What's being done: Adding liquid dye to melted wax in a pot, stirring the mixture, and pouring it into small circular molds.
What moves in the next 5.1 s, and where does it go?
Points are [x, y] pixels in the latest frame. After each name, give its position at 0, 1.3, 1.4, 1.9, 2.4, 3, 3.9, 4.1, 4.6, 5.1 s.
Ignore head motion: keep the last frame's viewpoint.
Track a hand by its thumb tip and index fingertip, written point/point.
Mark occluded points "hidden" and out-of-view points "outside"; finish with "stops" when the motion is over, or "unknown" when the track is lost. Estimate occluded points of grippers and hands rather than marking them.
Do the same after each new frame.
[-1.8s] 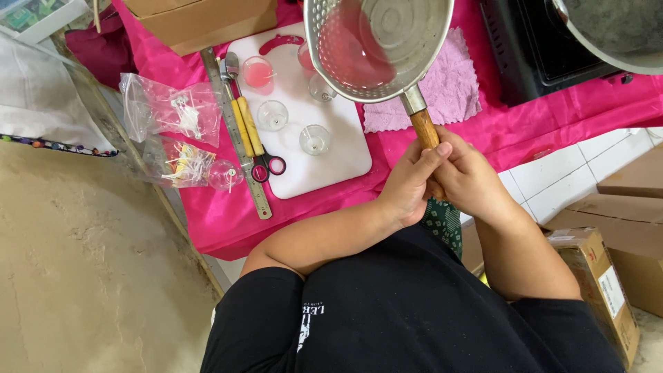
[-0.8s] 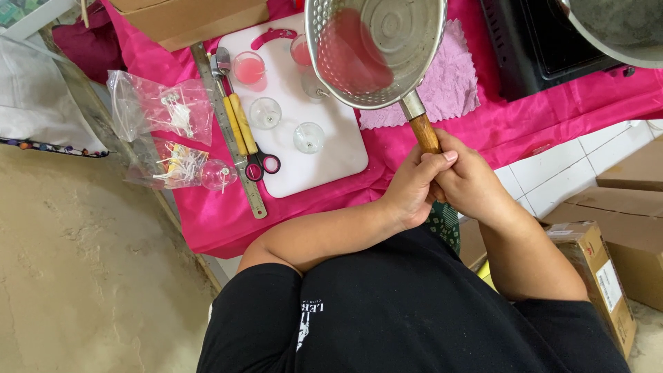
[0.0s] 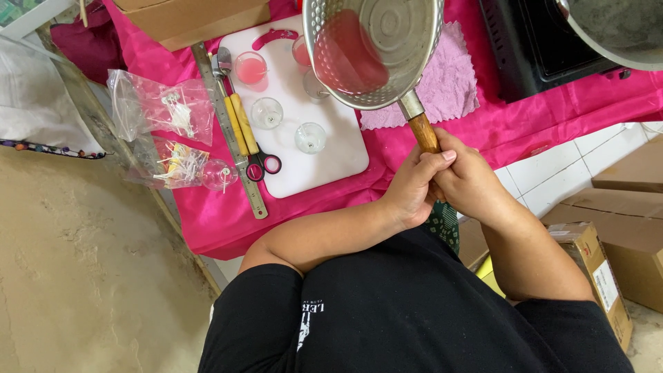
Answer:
dimpled metal saucepan with wooden handle: [374, 44] [373, 44] [372, 45] [370, 45] [370, 44] [370, 45] [368, 45] [369, 44] [346, 50] [305, 62]
left hand: [453, 150]/[447, 147] [452, 149]/[447, 144] [451, 150]/[446, 144] [451, 149]/[446, 144] [451, 148]/[445, 146] [451, 147]/[446, 144] [449, 147]/[446, 142] [449, 148]/[446, 142] [442, 153]/[436, 146] [418, 160]/[414, 143]
right hand: [426, 165]/[418, 131] [427, 164]/[421, 129] [427, 163]/[421, 128] [427, 162]/[420, 126] [425, 163]/[420, 126] [426, 163]/[421, 125] [423, 164]/[420, 126] [423, 164]/[419, 126] [412, 166]/[401, 129] [387, 173]/[375, 135]

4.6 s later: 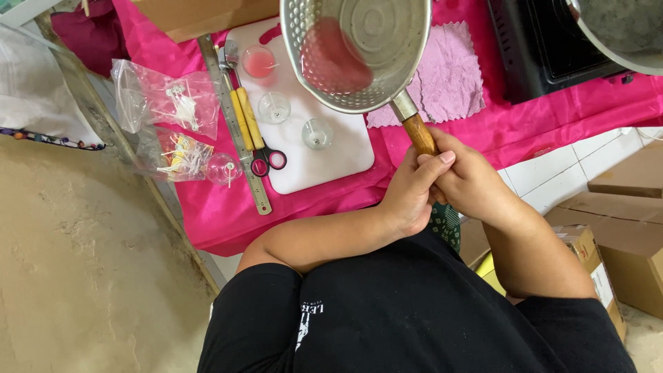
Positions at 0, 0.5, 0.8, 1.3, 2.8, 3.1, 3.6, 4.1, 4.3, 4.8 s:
dimpled metal saucepan with wooden handle: [357, 47] [316, 57] [309, 61] [311, 63] [312, 62] [312, 61] [311, 61] [310, 61] [312, 62] [340, 66]
left hand: [451, 152]/[445, 145] [427, 158]/[423, 141] [420, 161]/[417, 140] [420, 163]/[418, 141] [424, 165]/[420, 137] [423, 164]/[421, 136] [422, 163]/[420, 134] [421, 161]/[419, 135] [420, 162]/[418, 137] [446, 176]/[443, 154]
right hand: [421, 164]/[411, 128] [397, 170]/[385, 133] [387, 176]/[383, 136] [391, 179]/[387, 136] [392, 177]/[389, 134] [391, 176]/[389, 135] [389, 176]/[387, 133] [388, 176]/[386, 134] [387, 175]/[387, 134] [416, 189]/[407, 144]

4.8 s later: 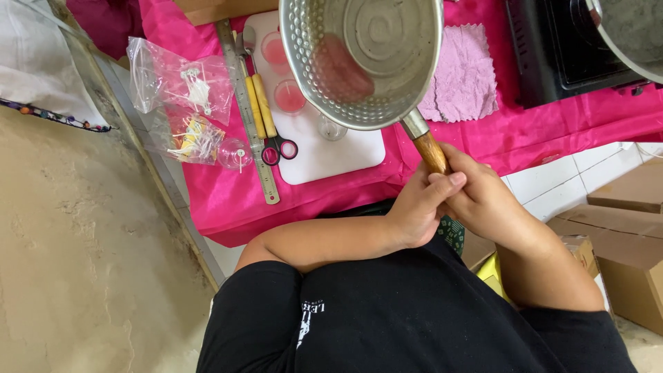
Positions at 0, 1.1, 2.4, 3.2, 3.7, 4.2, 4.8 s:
dimpled metal saucepan with wooden handle: [362, 57] [383, 82] [376, 82] [369, 81] [355, 87] [343, 95] [336, 101]
left hand: [461, 173]/[458, 152] [486, 204]/[500, 190] [481, 208]/[496, 189] [473, 213]/[490, 190] [458, 221]/[482, 189] [450, 226]/[478, 186] [444, 228]/[472, 185]
right hand: [430, 184]/[424, 139] [453, 214]/[447, 167] [451, 217]/[445, 165] [447, 218]/[445, 168] [441, 221]/[440, 175] [437, 221]/[434, 175] [434, 219]/[431, 176]

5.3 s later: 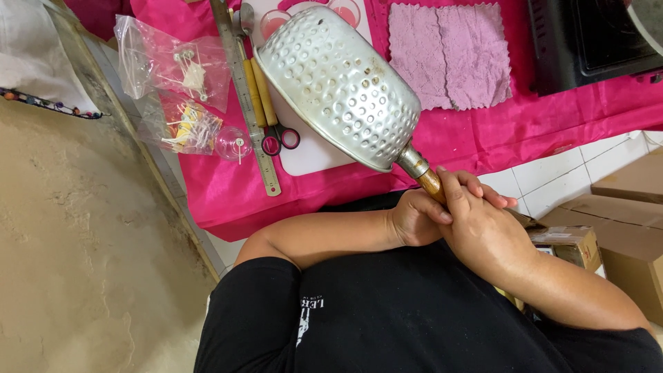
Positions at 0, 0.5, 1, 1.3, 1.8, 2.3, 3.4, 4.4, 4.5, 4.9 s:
dimpled metal saucepan with wooden handle: [340, 86] [335, 91] [335, 93] [336, 92] [333, 97] [352, 73] [645, 20] [660, 33] [657, 33] [655, 30]
left hand: [456, 223]/[488, 179] [466, 232]/[494, 187] [459, 235]/[493, 204] [463, 234]/[497, 205] [457, 229]/[486, 200] [476, 215]/[495, 180] [619, 216]/[601, 146] [661, 146]/[655, 142] [658, 143]/[657, 139] outside/[657, 127]
right hand: [439, 211]/[440, 168] [447, 217]/[448, 170] [460, 221]/[453, 178] [462, 224]/[458, 176] [454, 215]/[448, 180] [449, 211]/[447, 162] [589, 160]/[632, 129] outside outside outside

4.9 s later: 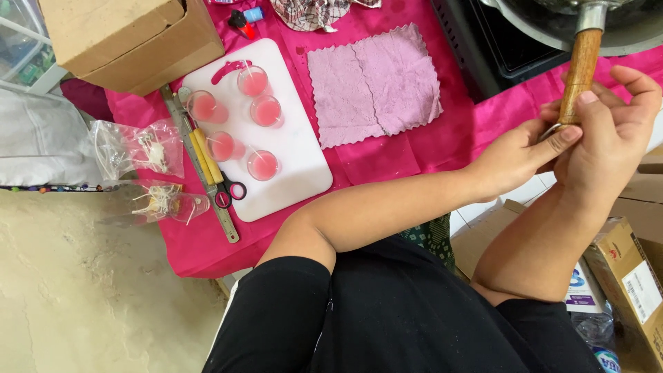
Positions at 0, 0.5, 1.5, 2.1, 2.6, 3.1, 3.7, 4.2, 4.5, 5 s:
dimpled metal saucepan with wooden handle: [595, 6] [540, 117] stops
left hand: [574, 131]/[584, 123] [502, 174]/[503, 153] [324, 189]/[325, 175] [321, 187]/[322, 173] [322, 190]/[324, 175] stops

